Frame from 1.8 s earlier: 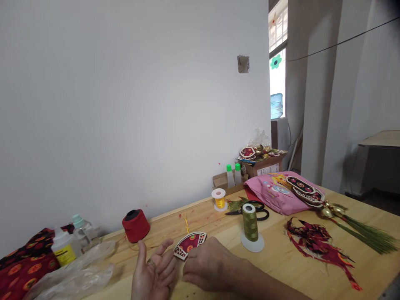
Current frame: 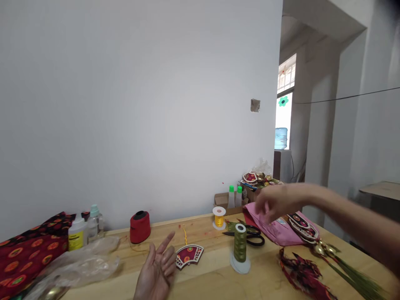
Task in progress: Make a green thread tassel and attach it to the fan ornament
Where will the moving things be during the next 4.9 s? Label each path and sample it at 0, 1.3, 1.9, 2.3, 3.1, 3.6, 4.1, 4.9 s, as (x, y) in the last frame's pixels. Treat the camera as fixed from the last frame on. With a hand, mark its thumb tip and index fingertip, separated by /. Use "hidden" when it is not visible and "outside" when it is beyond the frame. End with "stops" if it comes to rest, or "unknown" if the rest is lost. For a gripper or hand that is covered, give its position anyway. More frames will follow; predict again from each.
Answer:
green thread: hidden (167, 255) (172, 260) (159, 256) (174, 275) (183, 286) (168, 277) (175, 278)
right hand: (265, 216)/(264, 206) (167, 265)/(177, 262) (198, 236)/(190, 228) (170, 260)/(160, 289) (184, 266)/(181, 268) (182, 268)/(182, 269) (178, 275)/(176, 285) (180, 269)/(181, 270)

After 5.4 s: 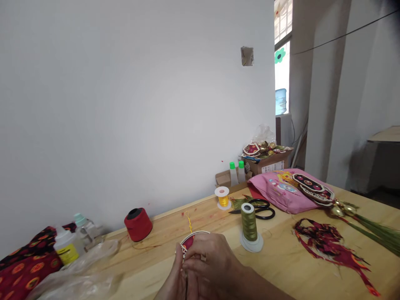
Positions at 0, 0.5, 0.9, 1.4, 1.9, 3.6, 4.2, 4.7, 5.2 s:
green thread: (186, 286) (166, 280) (149, 265) (178, 276) (186, 284) (185, 284) (166, 279) (135, 264) (138, 264)
left hand: (190, 243)/(207, 271) (150, 244)/(187, 234) (120, 249)/(151, 221) (178, 237)/(204, 242) (190, 244)/(218, 273) (188, 243)/(211, 251) unknown
right hand: (184, 266)/(184, 264) (182, 285)/(176, 290) (184, 291)/(190, 294) (182, 272)/(189, 267) (185, 267)/(189, 268) (184, 269)/(190, 270) (182, 272)/(184, 268) (185, 267)/(191, 265) (180, 291)/(187, 289)

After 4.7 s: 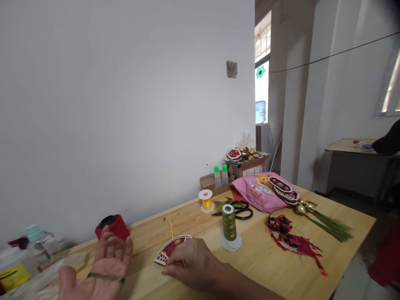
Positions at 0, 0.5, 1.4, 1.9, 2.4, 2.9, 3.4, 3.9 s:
green thread: (106, 277) (110, 277) (164, 298) (128, 277) (160, 291) (164, 296) (140, 288) (142, 280)
left hand: (63, 277)/(107, 233) (75, 262)/(116, 227) (170, 259)/(197, 274) (100, 256)/(137, 226) (163, 246)/(184, 263) (172, 254)/(198, 282) (112, 255)/(151, 228) (149, 247)/(146, 275)
right hand: (164, 274)/(171, 272) outside/(164, 298) (162, 276)/(165, 278) outside (162, 273)/(165, 272) (165, 264)/(166, 265) (165, 286)/(166, 289) (177, 254)/(181, 258)

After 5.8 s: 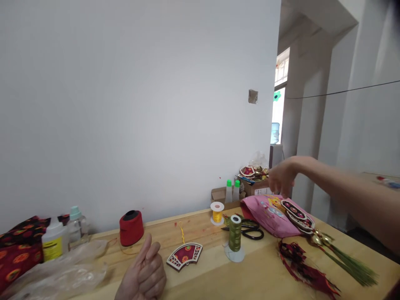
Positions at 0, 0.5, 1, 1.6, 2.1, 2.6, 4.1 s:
green thread: hidden hidden (156, 274) (162, 270) (180, 284) (158, 277) (163, 278)
left hand: (158, 241)/(148, 261) (172, 242)/(181, 244) (135, 240)/(166, 218) (155, 235)/(180, 227) (185, 247)/(203, 270) (142, 240)/(174, 227) (149, 241)/(182, 236)

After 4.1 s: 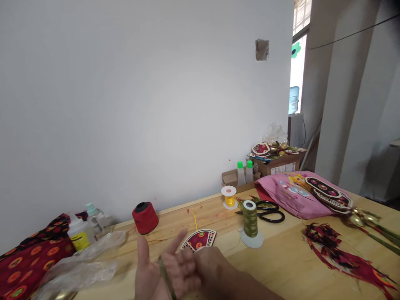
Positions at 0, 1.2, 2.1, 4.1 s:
green thread: (167, 278) (189, 281) hidden (182, 262)
left hand: (150, 238)/(185, 232) (191, 242)/(217, 277) (197, 242)/(198, 286) (169, 223)/(184, 212)

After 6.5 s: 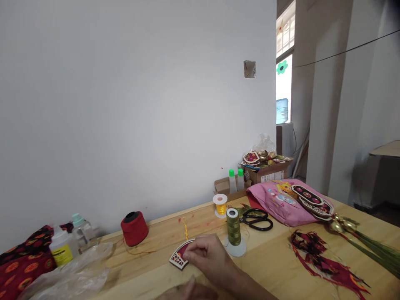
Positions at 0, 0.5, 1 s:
right hand: (183, 255)/(181, 258) (186, 255)/(184, 260) (180, 296)/outside

